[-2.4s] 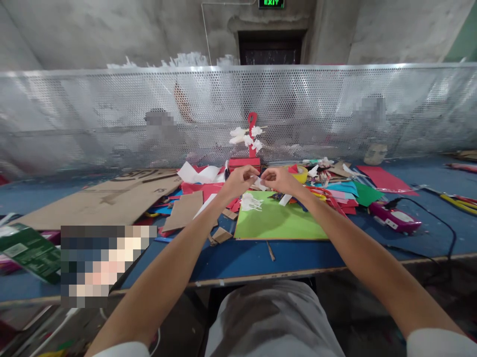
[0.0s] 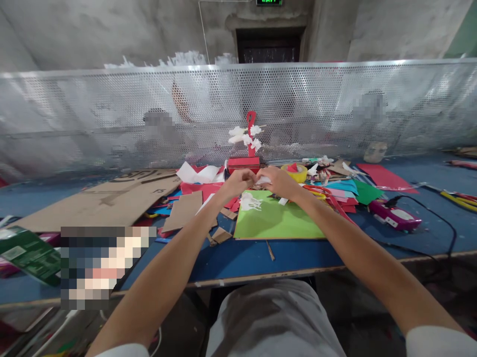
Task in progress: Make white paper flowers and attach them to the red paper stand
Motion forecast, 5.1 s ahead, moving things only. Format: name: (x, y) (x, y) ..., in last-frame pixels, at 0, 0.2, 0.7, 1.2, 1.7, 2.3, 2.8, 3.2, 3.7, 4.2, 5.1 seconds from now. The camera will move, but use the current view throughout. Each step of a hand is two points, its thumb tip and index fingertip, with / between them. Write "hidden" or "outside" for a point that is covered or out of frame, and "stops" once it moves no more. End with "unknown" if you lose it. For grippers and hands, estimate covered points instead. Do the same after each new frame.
right hand: (260, 184)/(256, 182) (259, 181)/(258, 181) (259, 177)/(258, 179) (260, 177)/(259, 178) (260, 175)/(260, 175) (262, 174)/(263, 176) (263, 172)/(263, 176) (263, 173)/(262, 174) (261, 171)/(268, 179) (259, 178)/(257, 177) (259, 175)/(262, 179)

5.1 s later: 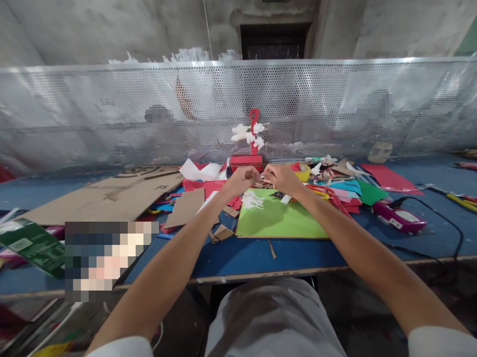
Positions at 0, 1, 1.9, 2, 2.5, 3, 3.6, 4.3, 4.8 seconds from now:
left hand: (258, 180)/(260, 180) (259, 179)/(258, 179) (256, 178)/(256, 178) (256, 179)/(257, 178) (258, 180)/(258, 179) (259, 182)/(259, 183) (256, 182)/(258, 183) (255, 184)/(255, 184) (247, 191)/(247, 192)
right hand: (262, 173)/(265, 177) (263, 176)/(264, 176) (266, 172)/(267, 176) (266, 170)/(268, 176) (263, 173)/(267, 180) (263, 180)/(262, 180) (262, 180)/(261, 180) (265, 177)/(265, 183) (270, 173)/(275, 180)

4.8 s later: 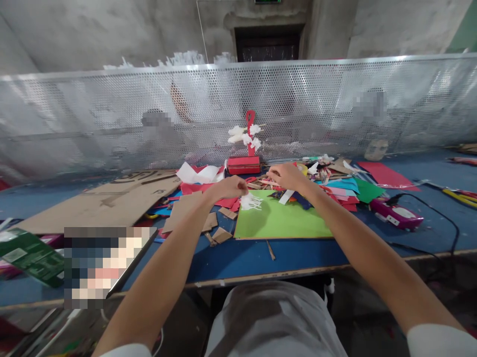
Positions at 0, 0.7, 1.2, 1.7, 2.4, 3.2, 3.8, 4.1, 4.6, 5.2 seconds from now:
white paper flower: (267, 176) (254, 180) (256, 179) (256, 177) (255, 186) (254, 178) (254, 182) (253, 177) (254, 175) (253, 173)
left hand: (245, 193)/(245, 194) (253, 183)/(253, 182) (255, 181)/(254, 178) (255, 180)/(253, 177) (246, 197)/(249, 195) (249, 186)/(252, 180) (256, 184)/(255, 176) (255, 181)/(255, 173) (259, 178)/(255, 169) (255, 178)/(254, 169)
right hand: (267, 174)/(273, 180) (256, 185)/(256, 183) (260, 181)/(258, 183) (260, 178)/(257, 181) (261, 190)/(260, 190) (259, 182)/(259, 182) (257, 182)/(256, 181) (256, 179)/(257, 179) stops

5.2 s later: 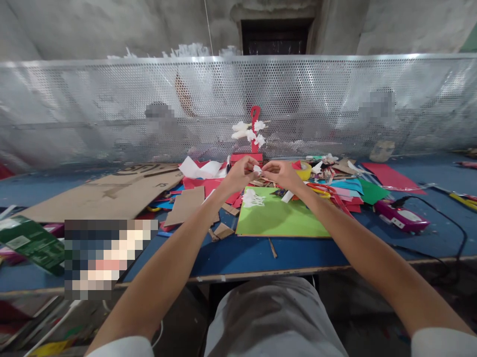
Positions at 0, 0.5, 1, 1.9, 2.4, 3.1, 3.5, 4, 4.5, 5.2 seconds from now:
left hand: (259, 175)/(258, 165) (262, 171)/(259, 172) (247, 205)/(250, 198) (262, 178)/(257, 179) (262, 175)/(257, 175) (261, 172)/(257, 175) (254, 186)/(252, 187) (250, 192)/(253, 192) (259, 181)/(258, 175) (261, 176)/(260, 170)

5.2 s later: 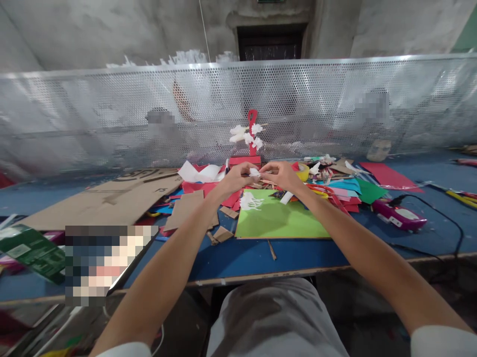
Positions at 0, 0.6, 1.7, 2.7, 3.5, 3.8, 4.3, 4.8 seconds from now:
left hand: (259, 178)/(258, 172) (259, 174)/(257, 173) (256, 184)/(256, 185) (259, 178)/(258, 172) (241, 195)/(247, 196) (244, 191)/(248, 188) (257, 187)/(254, 187) (262, 176)/(260, 173)

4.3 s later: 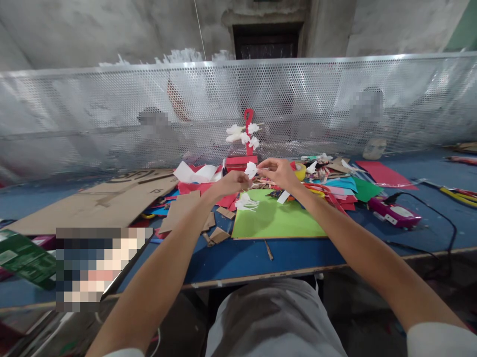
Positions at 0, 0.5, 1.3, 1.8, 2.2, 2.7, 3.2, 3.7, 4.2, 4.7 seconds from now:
thin white paper strip: hidden hidden hidden hidden hidden hidden (243, 198) (250, 185) hidden hidden
left hand: (254, 186)/(251, 187) (258, 176)/(256, 172) (257, 171)/(255, 170) (256, 169)/(254, 169) (256, 172)/(255, 172) (256, 174)/(257, 167) (237, 207)/(239, 203) (248, 191)/(248, 190) (252, 181)/(253, 180) (252, 176)/(253, 177)

